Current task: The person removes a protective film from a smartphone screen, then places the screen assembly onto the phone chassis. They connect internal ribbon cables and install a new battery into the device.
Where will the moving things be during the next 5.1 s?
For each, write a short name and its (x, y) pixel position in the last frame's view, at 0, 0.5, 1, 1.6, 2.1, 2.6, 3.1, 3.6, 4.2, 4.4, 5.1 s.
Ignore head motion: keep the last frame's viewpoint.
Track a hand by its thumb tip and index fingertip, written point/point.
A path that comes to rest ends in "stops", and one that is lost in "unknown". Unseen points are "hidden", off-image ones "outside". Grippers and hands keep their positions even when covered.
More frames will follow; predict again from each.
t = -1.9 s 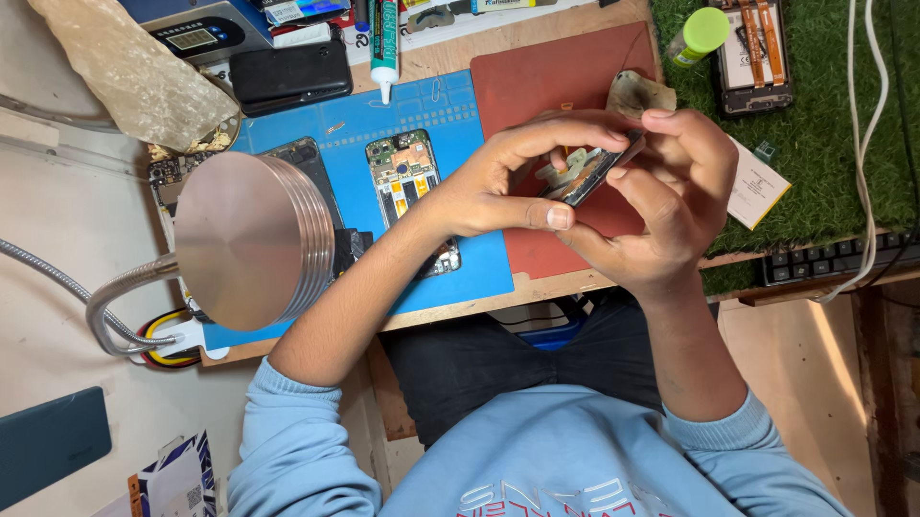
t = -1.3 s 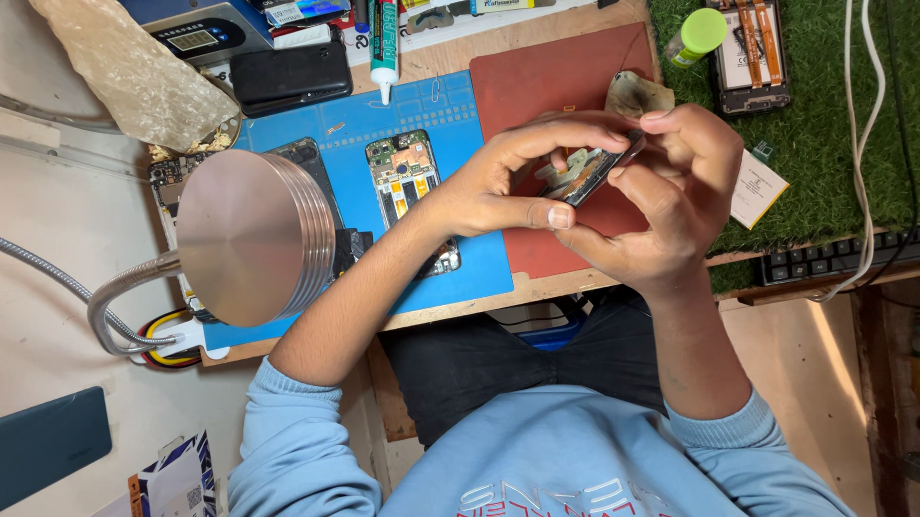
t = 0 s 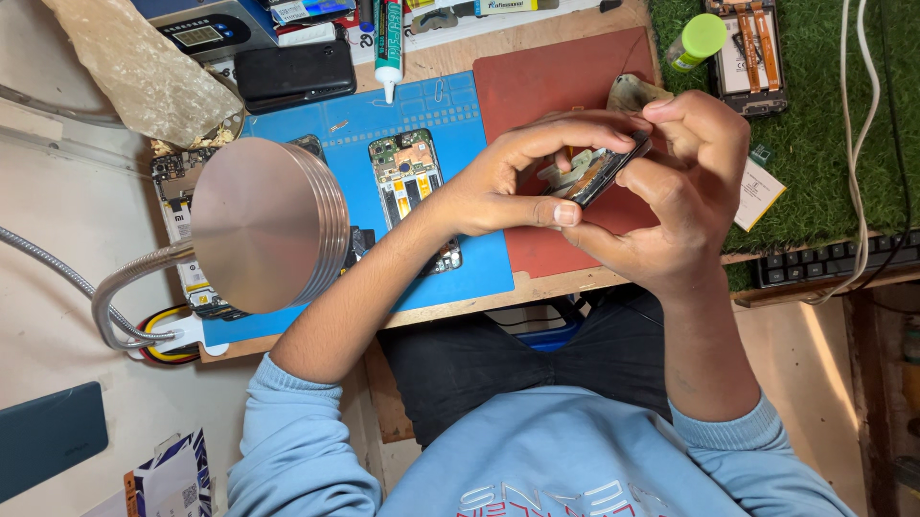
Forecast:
Meetoo phone screen assembly with frame: (602, 168) (602, 168) (602, 167) (612, 176) (606, 184) (601, 187) (607, 180) stops
left hand: (575, 221)/(610, 154) (576, 221)/(610, 148) (576, 221)/(610, 148) (588, 223)/(618, 164) (605, 253)/(621, 179) (611, 276)/(611, 186) (610, 269)/(615, 193) (608, 265)/(619, 194) stops
right hand: (562, 197)/(618, 162) (561, 201)/(630, 165) (563, 200)/(623, 161) (578, 207)/(645, 167) (574, 227)/(651, 168) (567, 241)/(641, 173) (574, 236)/(645, 171) (573, 235)/(646, 166) (571, 233)/(643, 167) (573, 231)/(642, 165) (578, 240)/(648, 166)

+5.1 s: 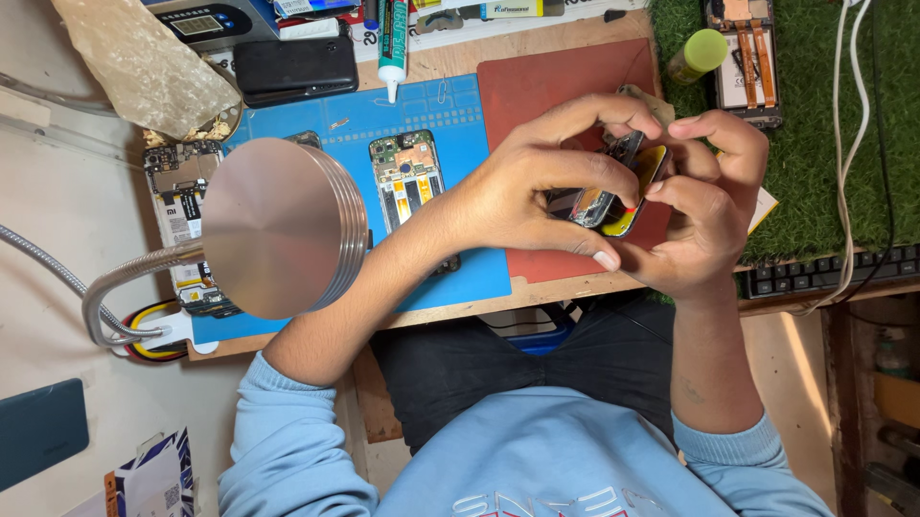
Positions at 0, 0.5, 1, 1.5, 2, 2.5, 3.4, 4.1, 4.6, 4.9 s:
Meetoo phone screen assembly with frame: (615, 188) (615, 188) (611, 186) (612, 185) (611, 184) (608, 183) (610, 176) (613, 176) (599, 179) (597, 180)
clear protective film with red tab: (630, 208) (625, 208) hidden hidden hidden hidden hidden hidden (538, 240) (545, 183)
left hand: (610, 278)/(627, 207) (613, 277)/(626, 211) (613, 276)/(617, 213) (611, 271)/(604, 219) (603, 276)/(595, 224) (591, 277)/(594, 223) (583, 243)/(579, 233) (584, 231)/(575, 237) (511, 229)/(491, 159) (516, 175)/(519, 161)
right hand: (585, 249)/(660, 180) (585, 248)/(657, 181) (581, 246)/(652, 179) (586, 244)/(654, 176) (574, 234)/(652, 173) (572, 226)/(651, 172) (569, 214)/(651, 170) (576, 214)/(647, 172) (573, 218)/(648, 174) (567, 220)/(642, 173)

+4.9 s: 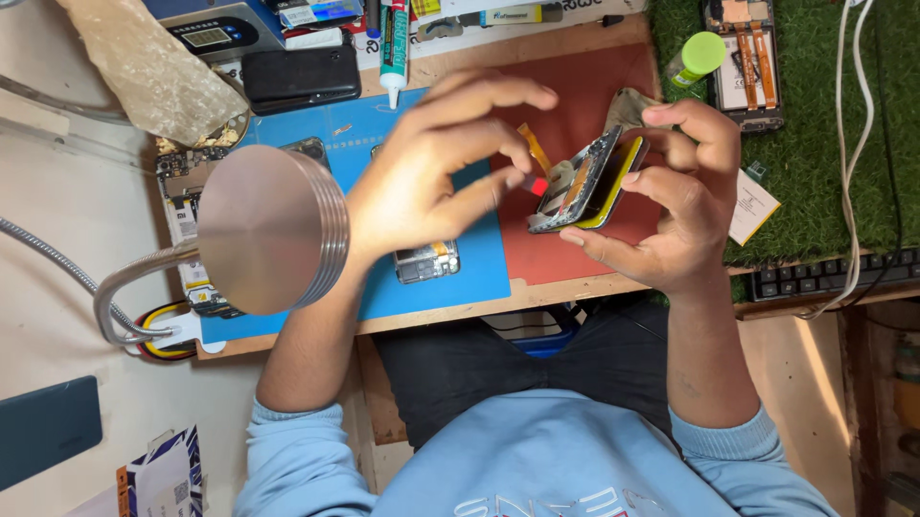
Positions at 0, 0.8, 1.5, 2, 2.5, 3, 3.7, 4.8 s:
Meetoo phone screen assembly with frame: (591, 181) (593, 183) (595, 182) (600, 181) (593, 176) (587, 173) (538, 139) (546, 143)
small stained cloth rag: (630, 109) (630, 109) (630, 109) (630, 109) (630, 109) (630, 109) (627, 123) (663, 147)
left hand: (509, 177)/(511, 164) (510, 112)/(498, 110) (562, 239)/(600, 104) (573, 254)/(615, 134) (574, 250)/(608, 129) (568, 240)/(599, 124) (524, 146)/(516, 47) (499, 97)/(512, 31)
right hand: (563, 221)/(633, 173) (563, 225)/(635, 176) (565, 230)/(636, 178) (557, 233)/(626, 177) (554, 228)/(642, 155) (554, 246)/(627, 165) (618, 150)/(624, 112) (571, 212)/(597, 160)

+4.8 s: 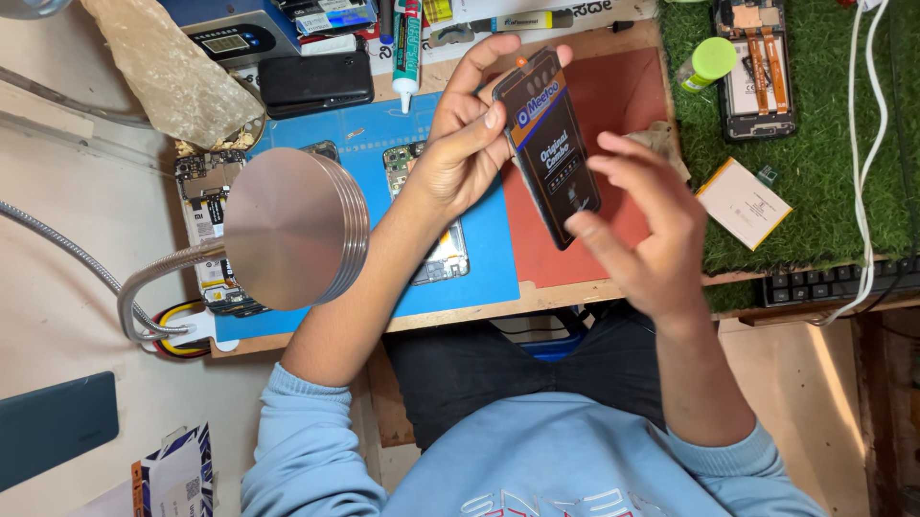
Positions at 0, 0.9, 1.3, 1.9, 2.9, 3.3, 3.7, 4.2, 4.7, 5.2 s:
Meetoo phone screen assembly with frame: (548, 148) (549, 140) (569, 124) (587, 76) (563, 65) (576, 89) (565, 103) (574, 125) (568, 143) (573, 149)
left hand: (500, 104)/(514, 41) (507, 113)/(510, 48) (499, 119)/(510, 61) (556, 135)/(571, 84) (538, 115)/(545, 65) (546, 131)/(562, 88) (534, 114)/(547, 96) (549, 126)/(563, 104) (543, 124)/(552, 113) (547, 130)/(556, 115)
right hand: (573, 215)/(598, 164) (543, 208)/(567, 170) (558, 196)/(584, 162) (559, 135)/(628, 92) (601, 136)/(601, 107) (605, 126)/(603, 111) (597, 137)/(593, 125) (607, 125)/(603, 118) (608, 140)/(601, 128) (613, 135)/(613, 121)

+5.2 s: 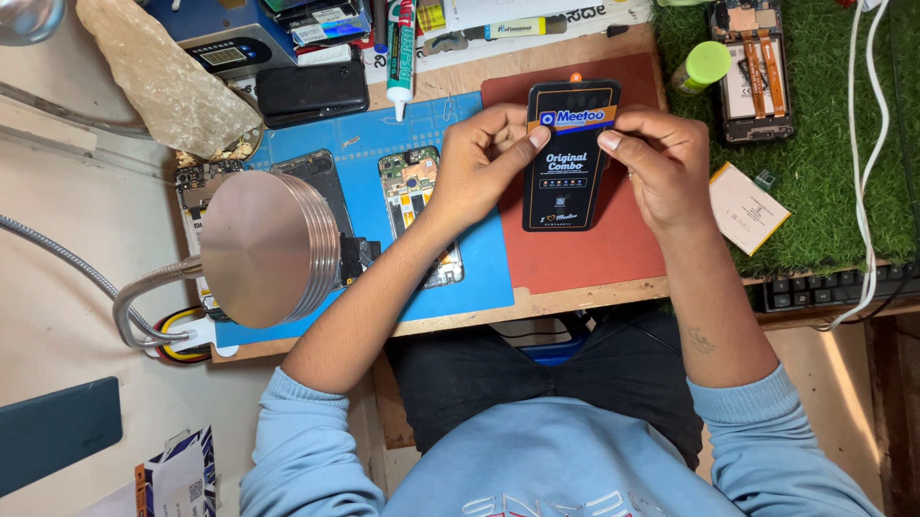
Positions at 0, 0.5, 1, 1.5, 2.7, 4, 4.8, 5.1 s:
Meetoo phone screen assembly with frame: (568, 155) (577, 162) (581, 172) (587, 184) (570, 150) (582, 167) (573, 176) (570, 182)
left hand: (542, 136)/(550, 121) (549, 143)/(549, 135) (556, 147)/(546, 136) (564, 169)/(554, 158) (500, 101)/(521, 81) (562, 155)/(543, 149) (560, 159)/(537, 166) (559, 153)/(531, 172)
right hand: (608, 141)/(607, 127) (629, 134)/(629, 117) (628, 143)/(627, 137) (652, 159)/(644, 139) (606, 164)/(605, 154) (614, 170)/(604, 147) (602, 178)/(590, 163) (601, 181)/(589, 165)

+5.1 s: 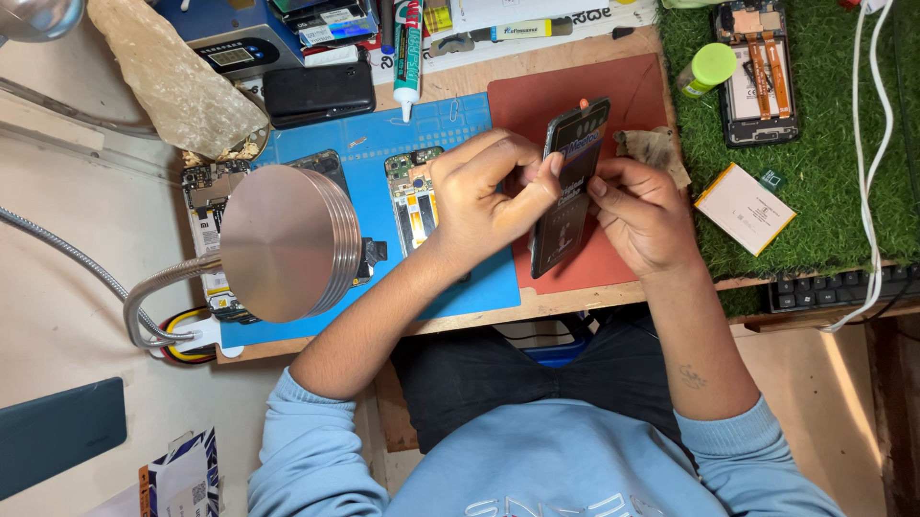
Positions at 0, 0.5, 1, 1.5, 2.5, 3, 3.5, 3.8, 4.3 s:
Meetoo phone screen assembly with frame: (569, 185) (575, 191) (577, 193) (589, 190) (585, 174) (584, 172) (582, 169) (580, 170) (571, 177)
left hand: (557, 158)/(530, 176) (580, 186)/(562, 166) (586, 195)/(566, 169) (590, 220)/(582, 159) (567, 177)/(560, 157) (555, 166)/(552, 153) (547, 162)/(539, 157) (544, 160)/(536, 155) (543, 148)/(533, 140)
right hand: (600, 184)/(588, 168) (600, 184)/(581, 172) (601, 187)/(581, 177) (604, 182)/(582, 169) (614, 174)/(600, 159) (612, 178)/(609, 161) (611, 180)/(608, 165) (613, 181)/(607, 168) (605, 189)/(599, 174)

